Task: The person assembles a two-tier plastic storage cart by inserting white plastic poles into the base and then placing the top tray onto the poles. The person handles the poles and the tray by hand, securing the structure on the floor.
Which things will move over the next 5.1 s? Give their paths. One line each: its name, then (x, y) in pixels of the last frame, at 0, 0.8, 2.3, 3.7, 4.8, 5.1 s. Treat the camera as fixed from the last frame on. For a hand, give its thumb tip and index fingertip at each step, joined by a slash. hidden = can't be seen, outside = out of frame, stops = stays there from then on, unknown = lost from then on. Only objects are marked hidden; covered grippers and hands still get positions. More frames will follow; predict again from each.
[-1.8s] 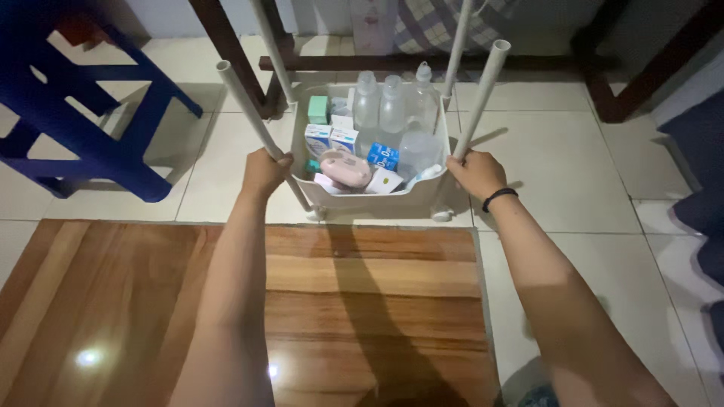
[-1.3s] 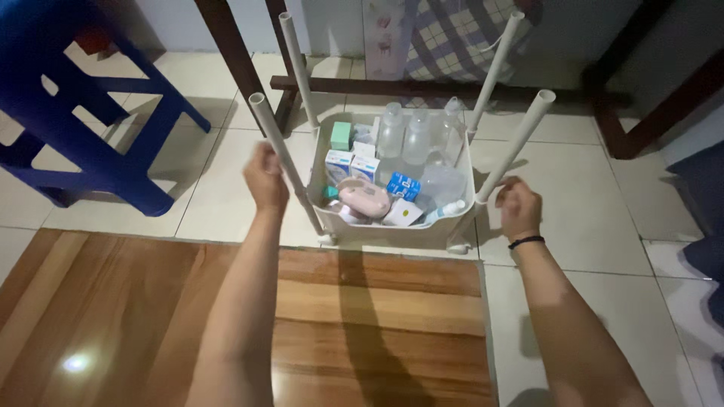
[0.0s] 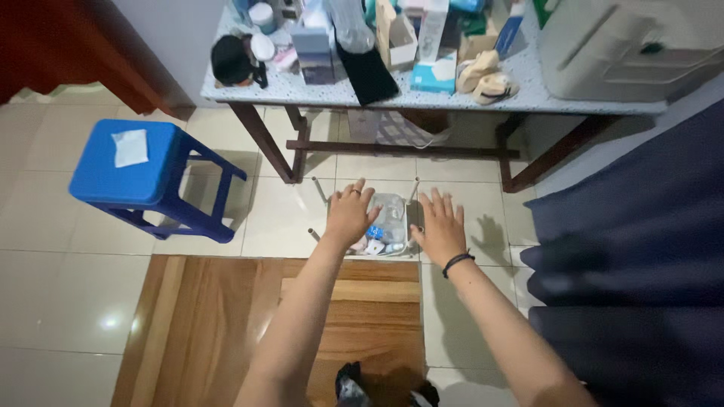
left hand: (380, 210)/(371, 192) (405, 243)/(402, 200) (615, 162)/(616, 123) outside outside outside
right hand: (411, 232)/(422, 196) (438, 268)/(465, 219) (670, 180)/(701, 133) outside outside outside

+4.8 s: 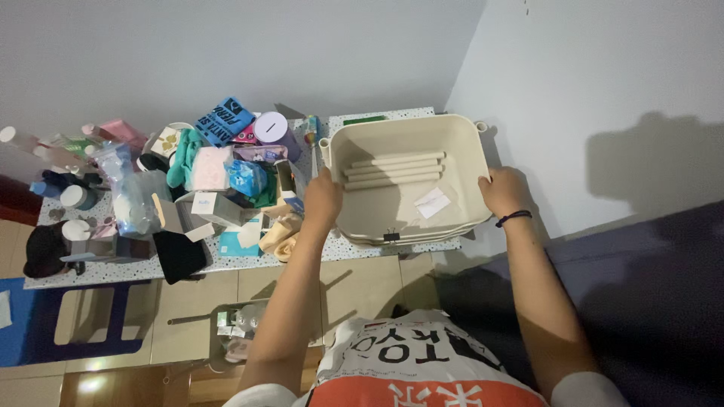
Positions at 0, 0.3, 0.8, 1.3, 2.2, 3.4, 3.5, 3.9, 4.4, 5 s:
cream plastic tray with black binder clip: (407, 179) (406, 178) (408, 175) (406, 168) (382, 150) (283, 231) (283, 236) (282, 273) (278, 341) (240, 378)
left hand: (337, 184)/(329, 181) (337, 184)/(328, 181) (333, 184)/(325, 177) (326, 177)/(316, 172) (286, 164)/(273, 158) (158, 268)/(148, 263) (161, 274)/(151, 268) (155, 326)/(146, 318) outside outside
right hand: (479, 178)/(487, 180) (480, 178)/(488, 180) (484, 177)/(488, 176) (484, 171)/(490, 173) (470, 152)/(477, 153) (364, 239)/(368, 229) (363, 244)/(369, 237) (362, 284)/(372, 281) (360, 355)/(367, 349) (317, 394)/(326, 385)

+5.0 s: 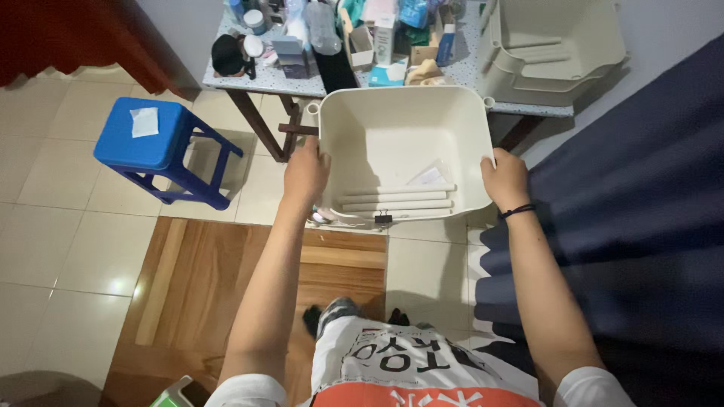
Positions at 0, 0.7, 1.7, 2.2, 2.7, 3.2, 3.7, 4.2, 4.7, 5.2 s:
cream plastic tray with black binder clip: (404, 154) (333, 166) (328, 172) (330, 166) (333, 168) (341, 175) (345, 176) (347, 172) (346, 177) (345, 180)
left hand: (325, 154)/(318, 146) (259, 174)/(248, 155) (255, 194)/(252, 184) (258, 186)/(257, 177) (273, 183)/(269, 181) (285, 180)/(280, 178) (290, 176)/(285, 173) stops
right hand: (484, 157)/(487, 158) (410, 176)/(414, 178) (399, 186)/(405, 190) (408, 181)/(404, 182) (397, 187)/(395, 189) (410, 181)/(403, 178) (415, 178)/(416, 171) (422, 174)/(414, 171) (415, 185)/(411, 174) (411, 188)/(412, 173)

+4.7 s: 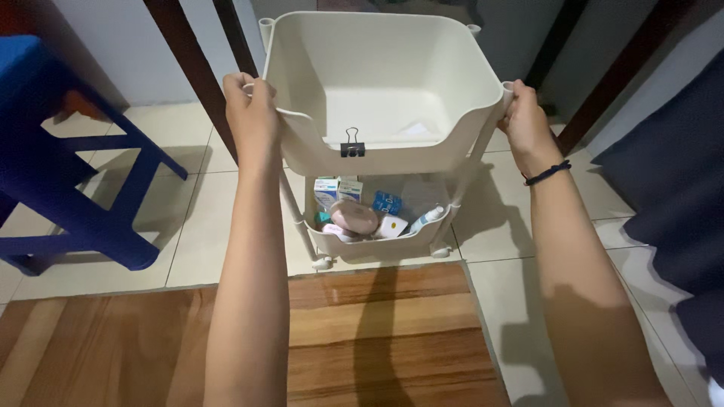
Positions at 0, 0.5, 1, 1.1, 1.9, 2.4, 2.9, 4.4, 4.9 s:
left hand: (263, 87)/(259, 85) (258, 92)/(254, 93) (249, 89)/(246, 90) (248, 91)/(246, 92) (249, 94)/(247, 96) (253, 102)/(254, 102) (251, 103)/(256, 106) (244, 108)/(270, 112) (250, 111)/(273, 114)
right hand: (520, 84)/(493, 91) (516, 87)/(496, 84) (510, 92)/(482, 86) (508, 93)/(480, 89) (505, 99)/(481, 98) (506, 98)/(487, 94) (509, 97)/(488, 92) (516, 92)/(494, 85) (515, 95)/(491, 90)

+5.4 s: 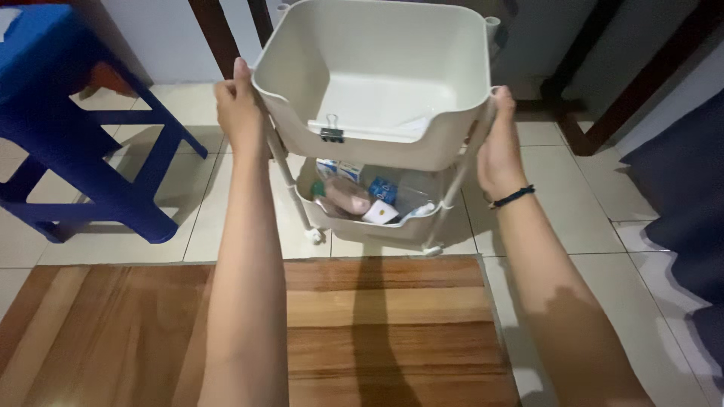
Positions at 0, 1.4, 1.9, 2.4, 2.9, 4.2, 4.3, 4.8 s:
cream plastic tray with black binder clip: (376, 86) (372, 87) (372, 83) (358, 81) (352, 76) (384, 76) (384, 78) (374, 90)
left hand: (239, 68)/(246, 90) (342, 107)/(330, 73) (346, 147)/(346, 95) (423, 124)/(395, 80) (440, 109)/(412, 105) (294, 68)/(292, 97) (280, 57)/(273, 74) (416, 101)/(394, 87)
right hand: (507, 92)/(475, 94) (493, 121)/(495, 120) (449, 133)/(448, 138) (418, 145)/(426, 145) (406, 142)/(412, 137) (490, 122)/(490, 124) (495, 120)/(500, 115) (487, 131)/(481, 128)

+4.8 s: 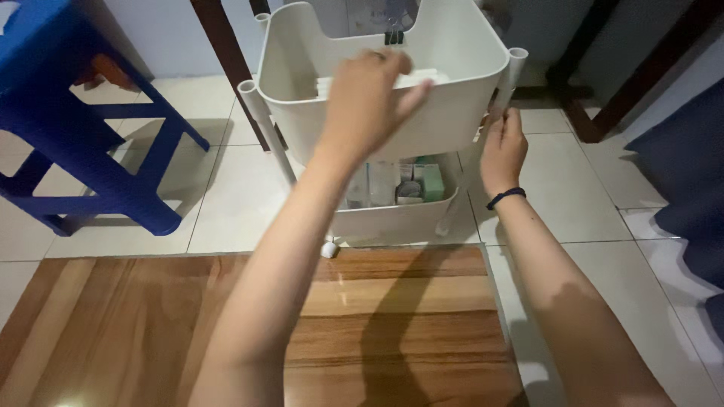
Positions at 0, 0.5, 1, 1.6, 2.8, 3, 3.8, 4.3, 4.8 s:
wheeled cart base with four poles and toiletries: (385, 194) (355, 191) (353, 192) (352, 189) (351, 189) (356, 188) (377, 182) (383, 189) (403, 187)
cream plastic tray with black binder clip: (382, 75) (346, 70) (344, 73) (344, 69) (344, 70) (345, 71) (385, 65) (388, 67) (415, 69)
left hand: (427, 85)/(404, 70) (451, 97)/(476, 62) (437, 113)/(465, 74) (439, 106)/(456, 86) (447, 149)/(429, 99) (421, 129)/(399, 89) (310, 75)/(281, 36) (402, 112)/(391, 88) (308, 87)/(314, 82)
right hand: (499, 119)/(492, 116) (449, 128)/(450, 129) (449, 129)/(449, 131) (466, 114)/(456, 122) (470, 45)/(478, 39) (466, 60)/(476, 51) (416, 118)/(433, 103) (422, 152)/(416, 138) (556, 97)/(559, 81)

